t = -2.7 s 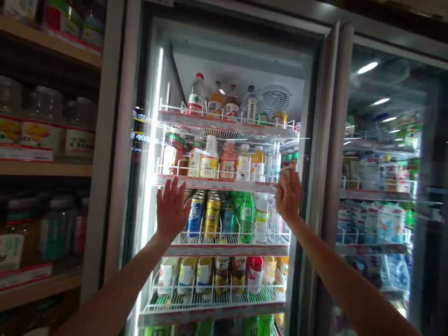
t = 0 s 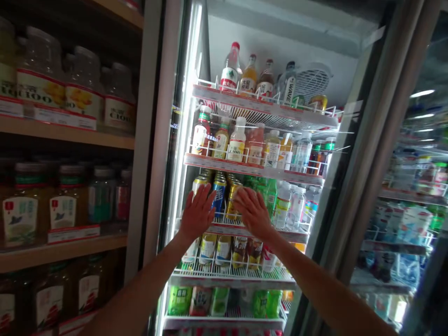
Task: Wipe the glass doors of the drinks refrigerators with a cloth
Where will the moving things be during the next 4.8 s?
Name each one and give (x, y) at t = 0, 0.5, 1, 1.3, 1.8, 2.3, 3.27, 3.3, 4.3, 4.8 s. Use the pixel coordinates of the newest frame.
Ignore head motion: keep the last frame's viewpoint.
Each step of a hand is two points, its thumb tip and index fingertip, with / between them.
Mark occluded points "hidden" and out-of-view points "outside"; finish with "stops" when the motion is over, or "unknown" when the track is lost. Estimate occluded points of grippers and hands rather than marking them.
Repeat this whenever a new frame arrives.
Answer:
small pale wiping cloth: (239, 196) (239, 187) (231, 175) (212, 174) (195, 168) (220, 204) (273, 184) (273, 184) (342, 192) (316, 193)
left hand: (214, 208)/(217, 192) (214, 208)/(216, 192) (198, 209)/(199, 191) (182, 213)/(180, 193) (171, 208)/(167, 183) (196, 218)/(195, 196) (212, 210)/(214, 194) (213, 210)/(215, 194) (261, 200)/(269, 184) (260, 201)/(269, 185)
right hand: (245, 206)/(237, 194) (240, 205)/(231, 193) (229, 198)/(222, 185) (213, 195)/(203, 182) (195, 198)/(185, 184) (223, 215)/(215, 203) (267, 206)/(263, 192) (268, 208)/(263, 194) (323, 206)/(330, 192) (303, 204)/(319, 190)

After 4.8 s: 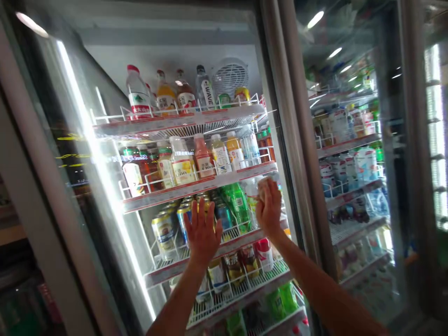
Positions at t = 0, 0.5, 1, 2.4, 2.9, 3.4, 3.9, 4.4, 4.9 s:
small pale wiping cloth: (265, 187) (244, 191) (246, 179) (246, 166) (255, 153) (239, 157) (237, 156) (235, 142) (259, 131)
left hand: (218, 219)/(214, 202) (219, 219)/(214, 203) (219, 220)/(215, 204) (201, 209)/(194, 191) (199, 209)/(194, 192) (177, 192)/(165, 173) stops
right hand: (260, 201)/(264, 185) (250, 202)/(249, 187) (240, 197)/(237, 181) (240, 182)/(235, 166) (246, 171)/(243, 154) (242, 166)/(237, 151) (242, 165)/(236, 150) (237, 158)/(229, 142) (248, 146)/(246, 129)

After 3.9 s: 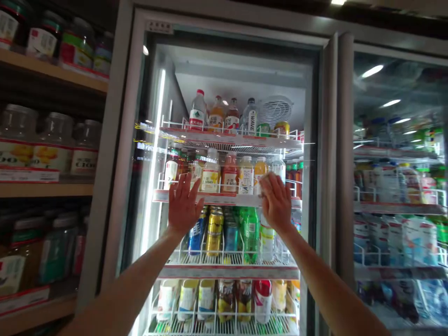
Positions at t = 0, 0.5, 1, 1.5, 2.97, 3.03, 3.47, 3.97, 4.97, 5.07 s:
small pale wiping cloth: (266, 183) (268, 170) (295, 166) (267, 170) (259, 185) (282, 180) (278, 183) (283, 184) (233, 186) (247, 186)
right hand: (269, 193)/(267, 177) (265, 184)/(262, 168) (280, 177)/(282, 161) (259, 181)/(259, 165) (259, 196)/(255, 180) (270, 191)/(270, 174) (272, 193)/(272, 176) (273, 192)/(275, 175) (240, 201)/(234, 184) (245, 198)/(241, 180)

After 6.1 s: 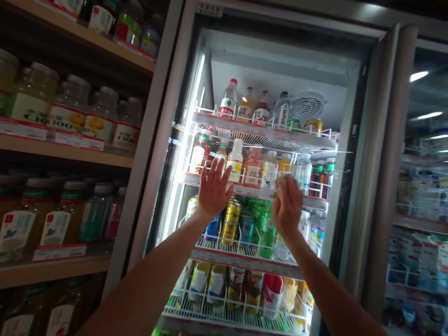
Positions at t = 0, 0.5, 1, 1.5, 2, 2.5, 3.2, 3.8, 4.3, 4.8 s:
small pale wiping cloth: (281, 185) (268, 189) (262, 181) (251, 175) (205, 151) (218, 150) (253, 171) (226, 160) (206, 159) (193, 164)
right hand: (278, 198)/(279, 179) (272, 204)/(273, 186) (263, 196)/(261, 178) (249, 192)/(257, 167) (301, 181)/(312, 166) (299, 183)/(309, 167) stops

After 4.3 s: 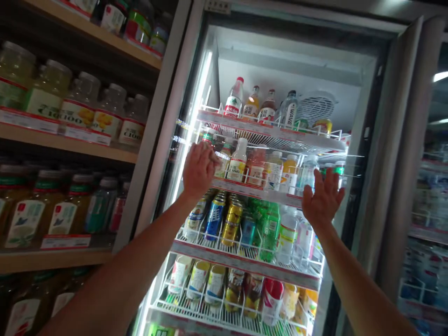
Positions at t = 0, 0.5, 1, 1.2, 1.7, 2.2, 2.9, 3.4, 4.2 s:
small pale wiping cloth: (210, 156) (197, 161) (221, 167) (236, 180) (194, 170) (221, 163) (261, 171) (257, 157) (243, 170)
left hand: (216, 164)/(218, 149) (205, 170)/(206, 155) (223, 174)/(225, 159) (235, 188)/(241, 175) (202, 178)/(204, 162) (227, 174)/(228, 159) (263, 181)/(268, 170) (264, 166)/(267, 155) (248, 184)/(253, 172)

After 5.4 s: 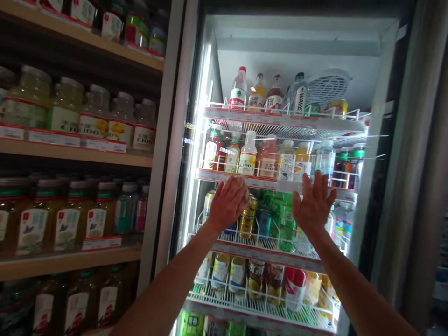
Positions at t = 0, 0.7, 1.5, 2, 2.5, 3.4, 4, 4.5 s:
small pale wiping cloth: (242, 190) (244, 199) (241, 194) (270, 189) (261, 177) (230, 165) (245, 193) (229, 187)
left hand: (242, 199)/(246, 184) (241, 208)/(247, 194) (240, 201)/(245, 188) (273, 198)/(276, 184) (265, 187)/(270, 175) (237, 174)/(239, 159) (242, 200)/(249, 186) (230, 197)/(233, 182)

